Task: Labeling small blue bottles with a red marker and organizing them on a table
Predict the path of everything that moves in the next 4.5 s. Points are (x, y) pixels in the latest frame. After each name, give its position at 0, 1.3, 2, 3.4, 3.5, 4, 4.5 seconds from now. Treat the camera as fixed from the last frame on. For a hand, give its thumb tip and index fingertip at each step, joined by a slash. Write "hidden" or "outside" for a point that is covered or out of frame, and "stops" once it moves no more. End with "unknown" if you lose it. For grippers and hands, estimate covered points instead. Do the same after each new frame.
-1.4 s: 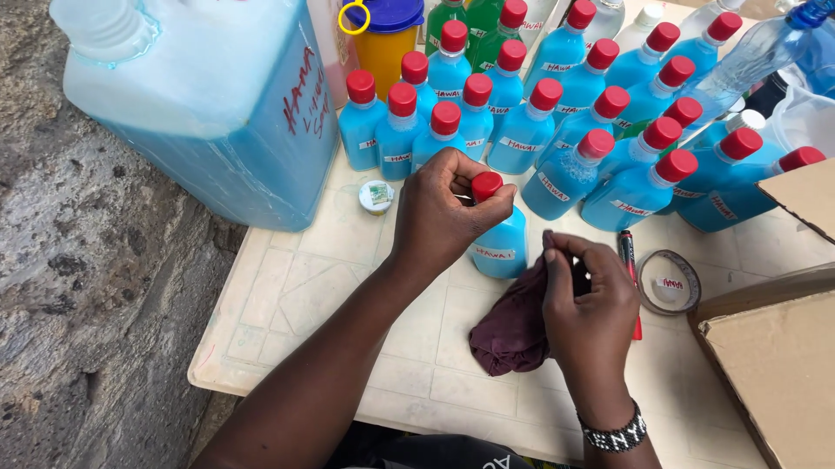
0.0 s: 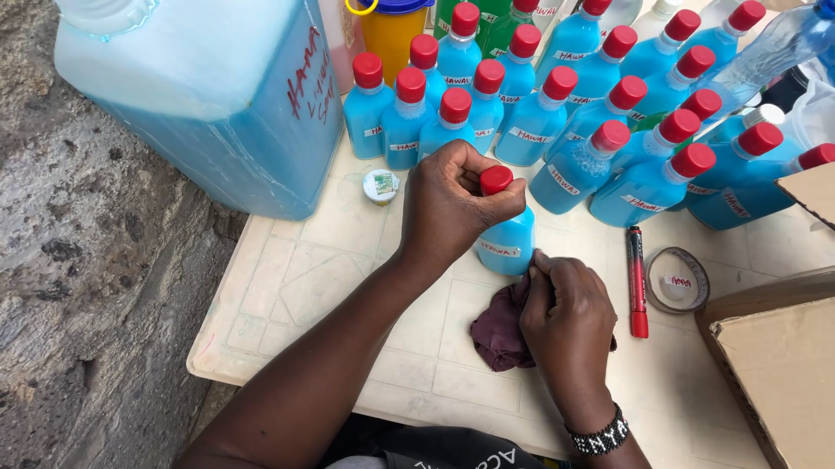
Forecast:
small blue bottle with red cap: (504, 232) (506, 232) (482, 243) (492, 271) (490, 272) (488, 274) (481, 251)
dark purple cloth: (509, 328) (519, 317) (516, 331) (500, 333) (497, 334) (506, 336) (527, 339)
left hand: (524, 190)/(495, 179) (527, 191)/(497, 181) (504, 190)/(514, 173) (540, 200)/(520, 212) (541, 203)/(520, 213) (539, 202)/(522, 220) (505, 162)/(501, 198)
right hand: (540, 271)/(535, 270) (558, 230)/(558, 218) (542, 284)/(536, 270) (524, 278)/(515, 265) (526, 278)/(513, 268) (533, 270)/(524, 259) (506, 315)/(507, 311)

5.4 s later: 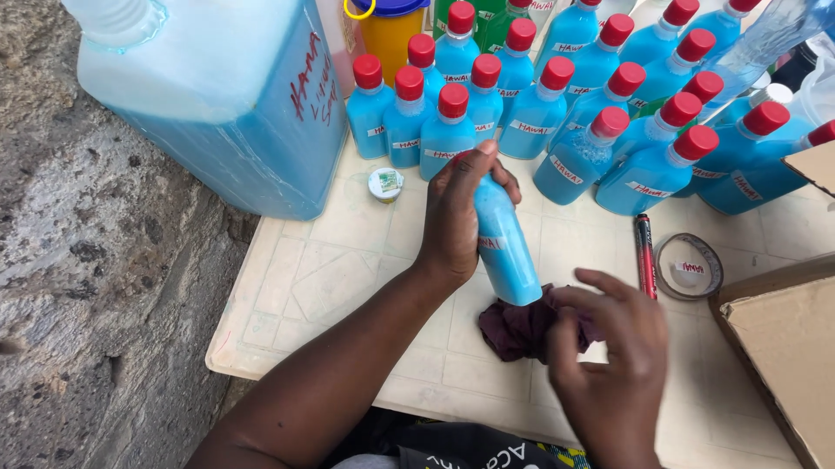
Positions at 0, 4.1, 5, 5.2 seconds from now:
small blue bottle with red cap: (502, 237) hidden outside outside
left hand: (493, 149)/(506, 184) (603, 274)/(575, 270) (561, 284)/(526, 302) (560, 281)/(523, 302)
right hand: (569, 312)/(561, 295) outside (676, 390)/(689, 382) (637, 367)/(640, 363)

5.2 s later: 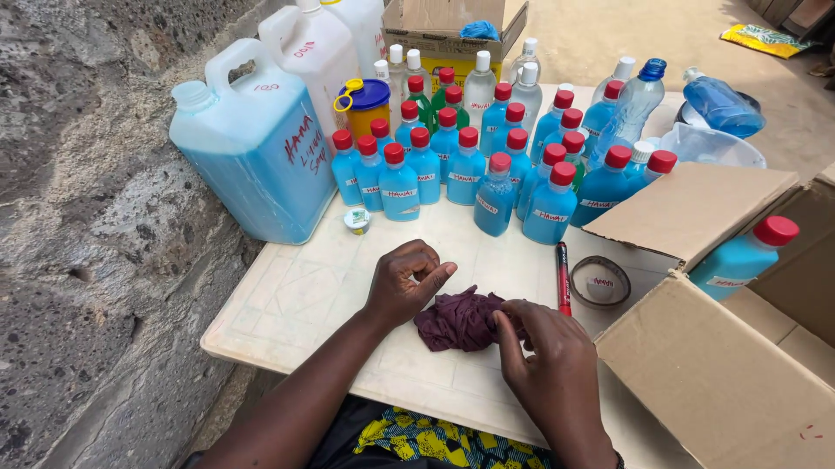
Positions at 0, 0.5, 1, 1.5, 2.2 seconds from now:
right hand: (497, 318)/(500, 316) (477, 335)/(480, 324) (480, 336)/(481, 327) stops

